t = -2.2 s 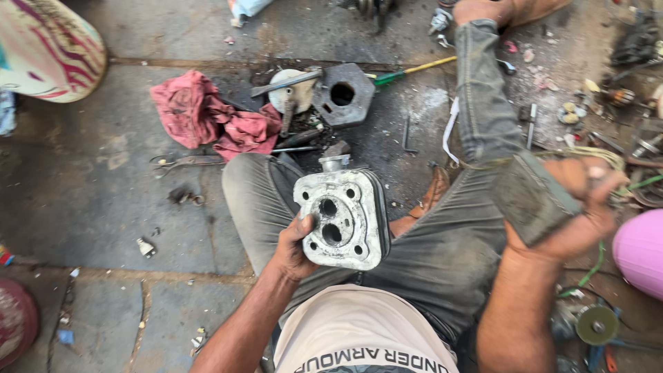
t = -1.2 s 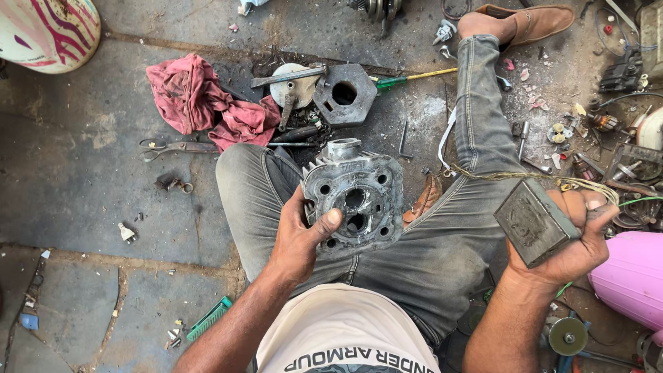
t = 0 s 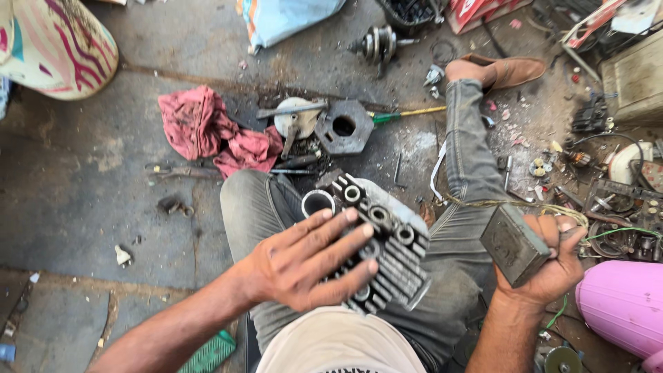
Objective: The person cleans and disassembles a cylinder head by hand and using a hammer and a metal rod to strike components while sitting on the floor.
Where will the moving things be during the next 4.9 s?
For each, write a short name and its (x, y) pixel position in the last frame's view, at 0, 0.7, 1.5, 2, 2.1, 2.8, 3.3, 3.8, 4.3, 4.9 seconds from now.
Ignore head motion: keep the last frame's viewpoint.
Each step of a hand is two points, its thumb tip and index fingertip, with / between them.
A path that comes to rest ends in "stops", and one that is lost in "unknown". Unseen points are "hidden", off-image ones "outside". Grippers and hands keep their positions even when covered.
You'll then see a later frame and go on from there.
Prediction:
finned metal cylinder head: (371, 243) (373, 269) (361, 259) (357, 253) (355, 251) (358, 259) (360, 261) (370, 276) (360, 254) (359, 238)
square metal block with handle and twine: (516, 245) (512, 240) (509, 243) (507, 248) (503, 248) (476, 263) (452, 268) (435, 268) (433, 265) (414, 281)
left hand: (349, 274)/(371, 258) (340, 304)/(370, 310) (343, 292)/(362, 295) (339, 294)/(359, 281) (339, 293)/(358, 279) (345, 305)/(361, 286) (347, 307)/(364, 288) (354, 318)/(369, 301) (351, 289)/(366, 271) (342, 269)/(346, 214)
right hand: (585, 233)/(560, 244) (583, 229)/(559, 239) (575, 231)/(556, 240) (579, 235)/(555, 245) (576, 238)/(553, 247) (553, 281)/(540, 277) (526, 286)/(518, 275) (509, 261)/(491, 259) (502, 268)/(491, 262) (466, 301)/(476, 285)

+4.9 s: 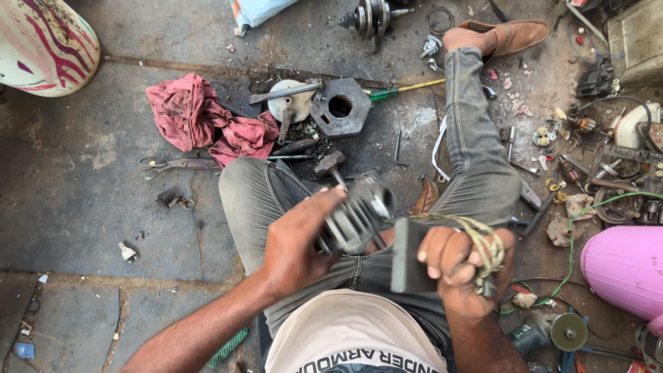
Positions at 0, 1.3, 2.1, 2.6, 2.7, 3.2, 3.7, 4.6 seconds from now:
finned metal cylinder head: (354, 216) (331, 163) (335, 106) (341, 100) (346, 102) (351, 158) (355, 188) (333, 181)
square metal block with handle and twine: (411, 256) (486, 214) (450, 191) (411, 175) (405, 173) (408, 134) (413, 155) (440, 180)
left hand: (339, 248)/(340, 192) (342, 181)/(319, 155) (336, 136)/(309, 99) (342, 124)/(328, 90) (348, 122)/(333, 95) (341, 143)/(340, 135) (322, 141)/(350, 155) (285, 148)/(316, 146)
right hand: (464, 273)/(474, 257) (566, 202)/(540, 210) (508, 170)/(491, 176) (453, 148)/(443, 150) (442, 145)/(435, 149) (437, 96)/(442, 103) (441, 104)/(441, 114) (483, 138)/(479, 152)

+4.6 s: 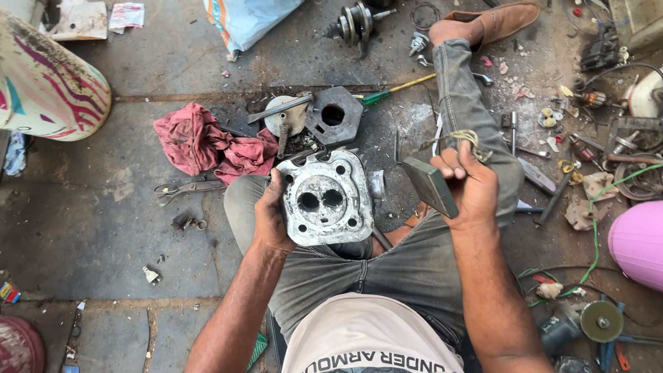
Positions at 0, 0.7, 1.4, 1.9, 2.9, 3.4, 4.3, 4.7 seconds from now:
finned metal cylinder head: (325, 198) (315, 199) (305, 201) (309, 202) (313, 206) (308, 211) (303, 219) (304, 214)
square metal block with handle and twine: (431, 186) (429, 202) (398, 239) (390, 247) (390, 251) (391, 253) (397, 251) (389, 256)
left hand: (274, 171)/(306, 165) (261, 182)/(294, 173) (251, 186)/(280, 182) (280, 189)/(287, 184) (259, 187)/(294, 190) (248, 196)/(288, 192) (243, 223)/(286, 200) (266, 208)/(287, 198)
right hand: (469, 141)/(466, 156) (468, 160)/(462, 176) (390, 253)/(381, 193) (381, 261)/(364, 200) (386, 271)/(373, 205) (391, 272)/(376, 205) (401, 271)/(390, 205) (394, 276)/(358, 228)

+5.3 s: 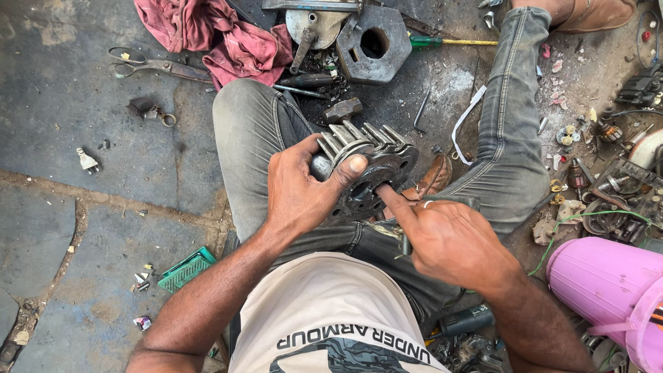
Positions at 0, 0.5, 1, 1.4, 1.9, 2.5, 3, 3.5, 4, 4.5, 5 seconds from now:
finned metal cylinder head: (365, 173) (364, 177) (349, 177) (353, 178) (360, 183) (369, 188) (368, 201) (364, 200) (360, 185) (355, 184) (358, 174)
square metal block with handle and twine: (425, 220) (435, 200) (442, 248) (462, 259) (461, 257) (465, 260) (465, 259) (469, 260) (468, 261) (466, 260) (462, 259)
left hand: (366, 161)/(345, 147) (362, 157)/(347, 152) (305, 135)/(332, 162) (297, 136)/(337, 152) (300, 142)/(342, 160) (307, 149)/(351, 173) (304, 156)/(351, 165) (291, 164)/(347, 160) (291, 160)/(340, 159) (289, 157)/(331, 159) (321, 164)/(338, 170)
right hand: (421, 238)/(386, 182) (416, 233)/(382, 184) (455, 254)/(416, 205) (460, 280)/(454, 221) (460, 277)/(458, 221) (467, 275)/(465, 224) (466, 273)/(464, 230) (470, 275)/(469, 234) (470, 274)/(469, 231) (469, 273)/(467, 232) (467, 270)/(466, 229)

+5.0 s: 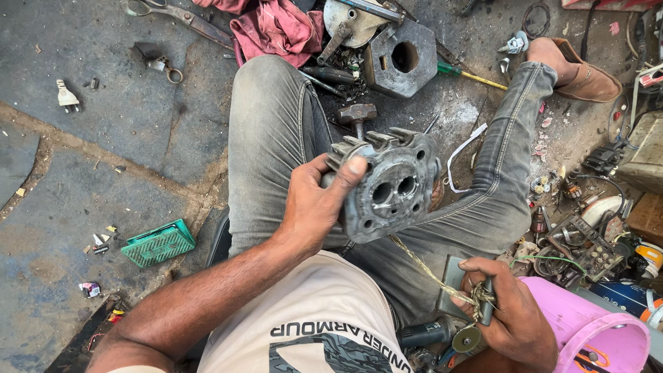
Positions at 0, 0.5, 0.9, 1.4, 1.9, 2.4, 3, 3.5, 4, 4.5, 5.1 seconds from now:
finned metal cylinder head: (385, 183) (383, 185) (346, 183) (313, 201) (320, 197) (338, 169) (373, 177) (382, 186) (385, 192) (397, 185) (405, 191)
square metal block with handle and twine: (456, 289) (459, 293) (460, 297) (443, 289) (444, 296) (448, 297) (465, 235) (455, 203) (444, 194) (434, 211) (434, 217)
left hand: (356, 165)/(361, 173) (344, 153)/(355, 166) (306, 127)/(353, 142) (295, 130)/(343, 176) (294, 131)/(344, 156) (282, 125)/(337, 133) (342, 143)/(346, 159) (361, 154)/(360, 169) (369, 160)/(366, 174) (364, 156)/(369, 169) (398, 174)/(391, 162)
right hand: (457, 300)/(467, 262) (456, 304)/(465, 267) (456, 311)/(462, 271) (441, 294)/(453, 259) (443, 298)/(460, 265) (451, 307)/(462, 272) (541, 223)/(525, 230) (510, 203)/(523, 214) (475, 195)/(495, 209) (473, 216)/(496, 224) (453, 226)/(482, 234)

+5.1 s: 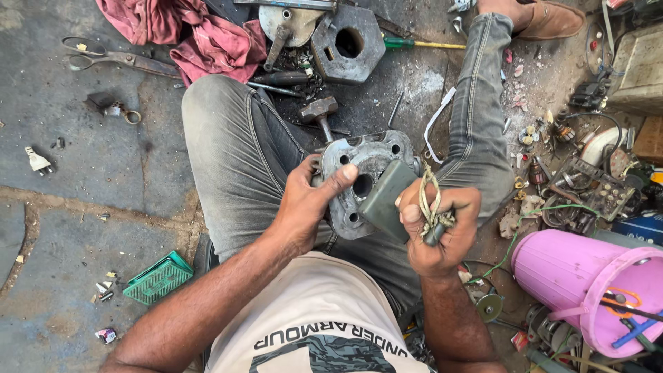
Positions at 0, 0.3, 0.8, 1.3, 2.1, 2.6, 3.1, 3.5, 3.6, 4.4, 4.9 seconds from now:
finned metal cylinder head: (365, 182) (365, 178) (333, 164) (343, 174) (337, 172) (323, 139) (348, 152) (369, 146) (372, 154) (343, 136) (330, 143)
square metal block with handle and twine: (390, 201) (395, 195) (560, 186) (520, 200) (505, 207) (399, 221) (403, 225) (414, 224) (417, 230) (465, 272) (475, 263)
left hand: (349, 168)/(347, 157) (354, 164)/(344, 147) (300, 150)/(312, 139) (303, 182)/(307, 146) (294, 184)/(302, 146) (263, 124)/(301, 116) (291, 132)/(340, 136) (289, 149)/(322, 119) (309, 163)/(327, 125) (293, 149)/(354, 160) (291, 162)/(340, 176)
right hand: (409, 205)/(439, 204) (420, 196)/(449, 196) (618, 187)/(596, 199) (603, 191)/(577, 215) (578, 198)/(559, 209) (381, 220)/(411, 151) (381, 213)/(407, 136) (395, 211)/(428, 126) (397, 212)/(430, 124) (477, 260)/(500, 180) (503, 241)/(516, 190)

